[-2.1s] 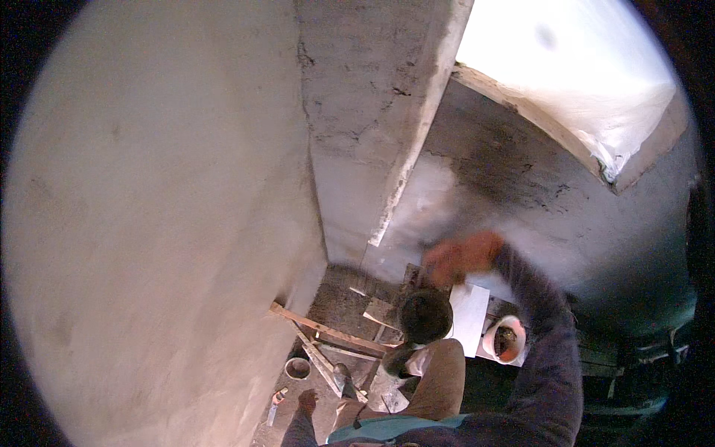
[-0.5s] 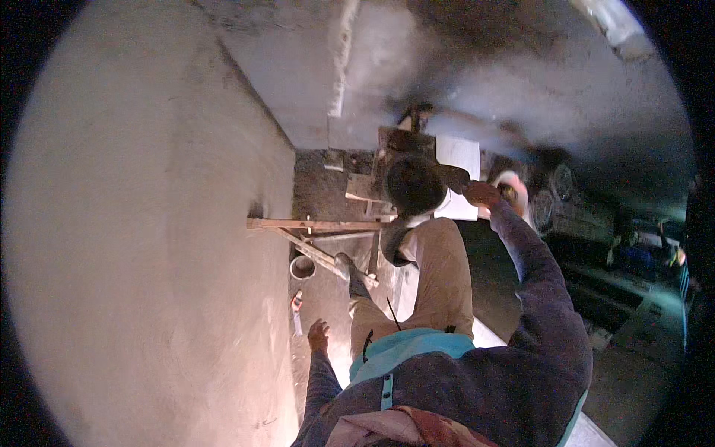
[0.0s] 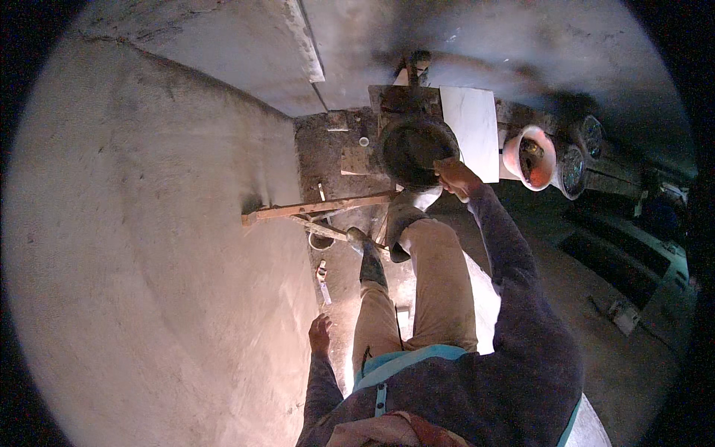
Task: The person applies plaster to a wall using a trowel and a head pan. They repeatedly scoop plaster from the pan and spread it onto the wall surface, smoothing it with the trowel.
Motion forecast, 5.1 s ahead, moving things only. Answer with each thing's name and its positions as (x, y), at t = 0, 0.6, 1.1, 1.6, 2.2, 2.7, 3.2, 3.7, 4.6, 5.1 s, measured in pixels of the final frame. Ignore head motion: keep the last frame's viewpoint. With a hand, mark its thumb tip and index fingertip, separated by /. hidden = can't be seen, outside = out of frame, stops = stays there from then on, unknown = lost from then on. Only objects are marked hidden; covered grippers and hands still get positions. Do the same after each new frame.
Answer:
pointed metal trowel: (425, 165) (425, 166) (437, 185) outside hidden outside (417, 139) (431, 163) (429, 182) (236, 143)
left hand: (322, 316)/(324, 312) (319, 312)/(320, 309) (325, 294)/(326, 288) (335, 310)/(335, 304) (334, 311)/(334, 304) (341, 310)/(345, 305) (351, 192)/(350, 189) (380, 158)/(379, 150) (337, 262)/(334, 254) (336, 301)/(340, 292)
right hand: (435, 172)/(432, 169) (428, 180)/(432, 186) (459, 210)/(460, 195) outside unknown

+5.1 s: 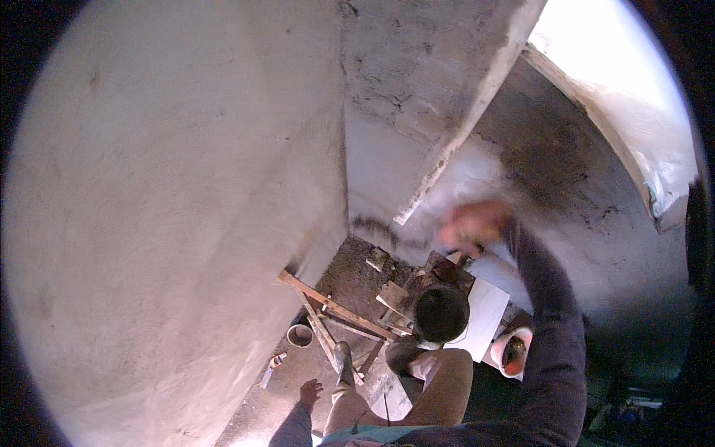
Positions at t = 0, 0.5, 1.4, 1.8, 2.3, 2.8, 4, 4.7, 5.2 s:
pointed metal trowel: (389, 236) (410, 133) (452, 73) (453, 119) (460, 98) (513, 29) (443, 437) (440, 340) (336, 351)
round black plaster pan: (440, 313) (440, 313) (440, 313) (440, 313) (440, 313) (440, 313) (426, 308) (299, 349) (318, 351)
left hand: (313, 377)/(319, 374) (313, 401)/(322, 398) (305, 390)/(315, 388) (308, 386)/(315, 383) (315, 388)/(322, 386) (313, 378)/(322, 374) (411, 310)/(400, 305) (278, 348)/(276, 339) (286, 353)/(286, 346)
right hand: (445, 236)/(444, 240) (433, 167)/(432, 155) (473, 108)/(481, 96) (479, 162)/(483, 156) (483, 136)/(486, 127) (545, 78)/(548, 61) (433, 434)/(434, 436) (445, 389)/(453, 377) (352, 377)/(358, 370)

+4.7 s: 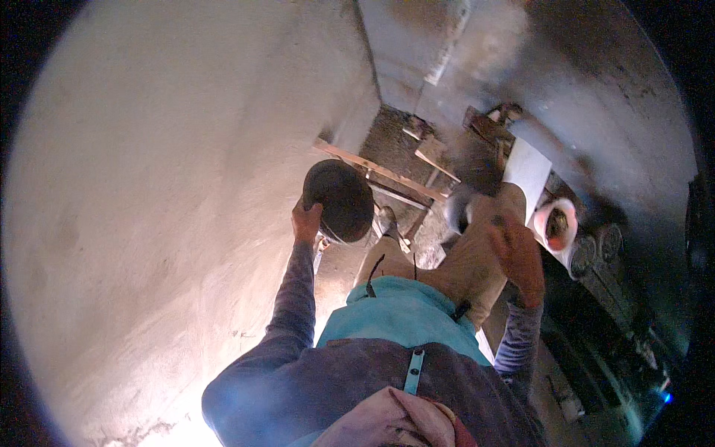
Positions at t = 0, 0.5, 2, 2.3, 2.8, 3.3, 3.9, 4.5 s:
pointed metal trowel: (483, 179) (375, 189) (385, 174) outside outside outside (381, 146) (381, 176)
round black plaster pan: (338, 201) (356, 188) (322, 219) (329, 222) (350, 204) (349, 209) (352, 194) (334, 177)
left hand: (318, 207)/(315, 199) (323, 199)/(323, 193) (321, 241)/(314, 234) (329, 253)/(325, 250) (351, 239)/(346, 234) (353, 247)/(348, 244) (355, 222)/(349, 216) (338, 205)/(335, 199)
right hand: (491, 236)/(499, 224) (393, 216)/(399, 210) (442, 163)/(438, 166) outside outside (386, 4)/outside (410, 146)/(416, 139) (409, 191)/(417, 192)

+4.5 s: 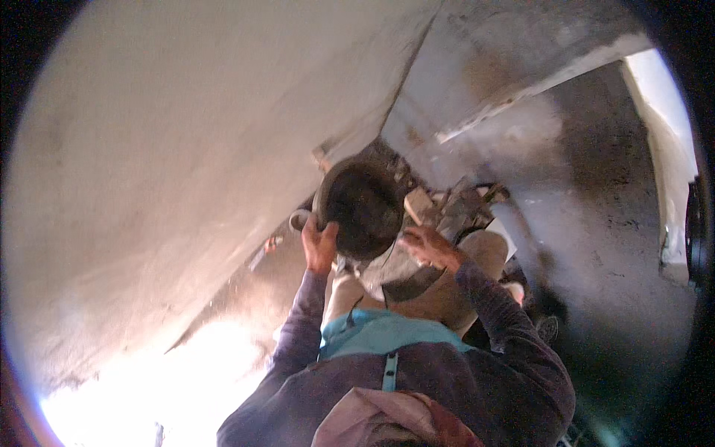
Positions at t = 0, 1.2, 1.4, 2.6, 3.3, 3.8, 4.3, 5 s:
pointed metal trowel: (378, 215) (505, 8) (479, 44) (519, 34) (483, 52) (463, 46) (478, 5) (454, 19)
round black plaster pan: (360, 209) (346, 226) (334, 246) (326, 244) (329, 238) (335, 243) (325, 246) (327, 248)
left hand: (331, 227)/(329, 220) (327, 249)/(323, 238) (318, 262)/(312, 255) (311, 264)/(306, 257) (312, 262)/(310, 254) (318, 267)/(314, 259) (311, 267)/(308, 260) (312, 270)/(309, 262)
right hand: (399, 238)/(403, 241) (540, 41)/(535, 51) (485, 80)/(491, 78) (515, 67)/(524, 64) (480, 82)/(487, 80) (462, 71)/(472, 65) (488, 30)/(492, 32) (441, 38)/(448, 39)

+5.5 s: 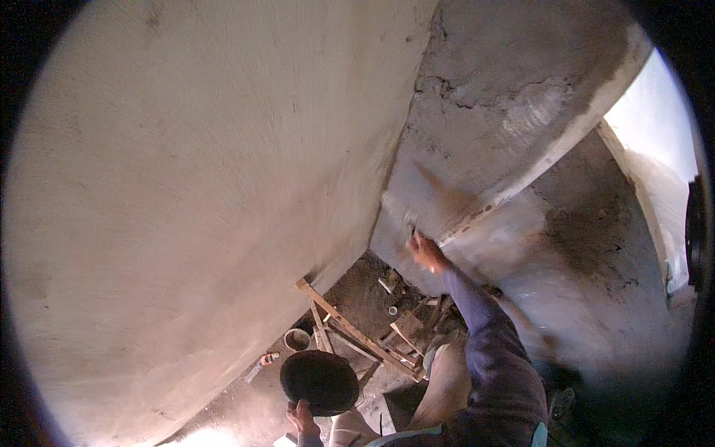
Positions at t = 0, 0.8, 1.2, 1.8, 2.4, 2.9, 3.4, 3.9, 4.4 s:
pointed metal trowel: (400, 213) (345, 371) (349, 394) (510, 124) (465, 115) (512, 117) (480, 121) (470, 138) (457, 144)
round black plaster pan: (318, 382) (336, 370) (331, 376) (298, 384) (298, 388) (302, 384) (300, 389) (303, 386) (303, 381)
left hand: (305, 401)/(302, 395) (310, 378)/(308, 370) (301, 384)/(301, 376) (280, 403)/(274, 393) (280, 407)/(274, 398) (282, 403)/(278, 395) (280, 406)/(277, 401) (284, 405)/(280, 400) (284, 403)/(281, 394)
right hand: (408, 242)/(415, 236) (358, 399)/(371, 392) (365, 422)/(367, 400) (533, 144)/(522, 159) (461, 159)/(471, 151) (506, 162)/(518, 155) (465, 157)/(470, 152) (454, 177)/(462, 175) (451, 187)/(461, 181)

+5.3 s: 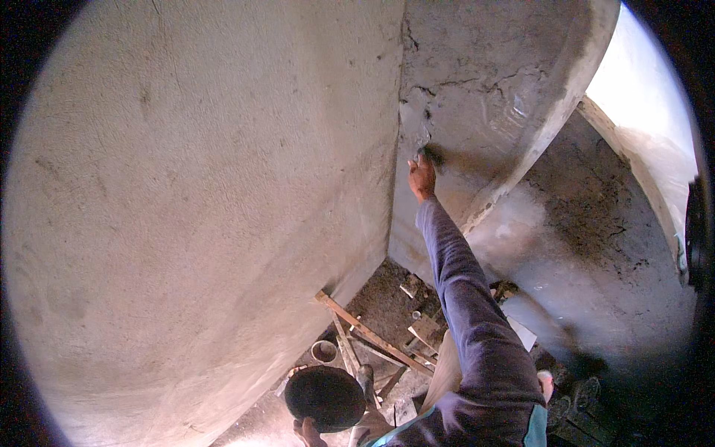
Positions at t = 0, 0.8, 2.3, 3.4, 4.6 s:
pointed metal trowel: (416, 126) (534, 102) (382, 362) (493, 113) (476, 105)
round black plaster pan: (325, 398) (325, 385) (360, 370) (323, 380) (317, 385)
left hand: (305, 414)/(304, 413) (305, 402)/(302, 394) (328, 377)/(329, 363) (300, 393)/(297, 385) (296, 400)/(290, 393)
right hand: (408, 159)/(417, 151) (550, 146)/(557, 138) (405, 401)/(412, 385) (511, 165)/(517, 151) (464, 142)/(466, 139)

